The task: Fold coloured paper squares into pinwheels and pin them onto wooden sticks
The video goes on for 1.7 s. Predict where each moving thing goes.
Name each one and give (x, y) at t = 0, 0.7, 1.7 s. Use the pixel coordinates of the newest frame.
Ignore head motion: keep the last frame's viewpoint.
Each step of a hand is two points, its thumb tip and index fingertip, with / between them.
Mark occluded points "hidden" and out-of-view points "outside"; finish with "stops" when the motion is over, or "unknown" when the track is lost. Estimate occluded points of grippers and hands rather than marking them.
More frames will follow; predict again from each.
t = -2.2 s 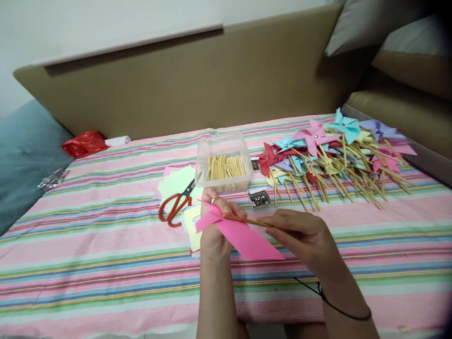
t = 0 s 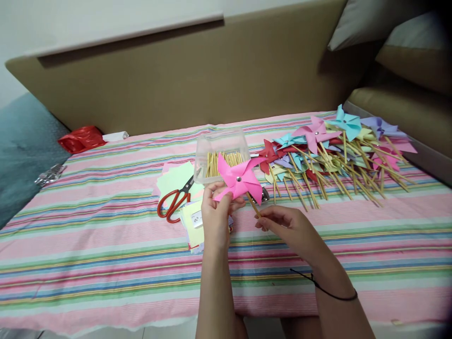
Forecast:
bright pink paper pinwheel on a wooden stick: (239, 181) (236, 177) (252, 146)
left hand: (234, 190)/(223, 185) (243, 189)/(227, 187) (214, 182)/(211, 181)
right hand: (258, 218)/(255, 220) (253, 220)/(250, 220) (271, 195)/(268, 201)

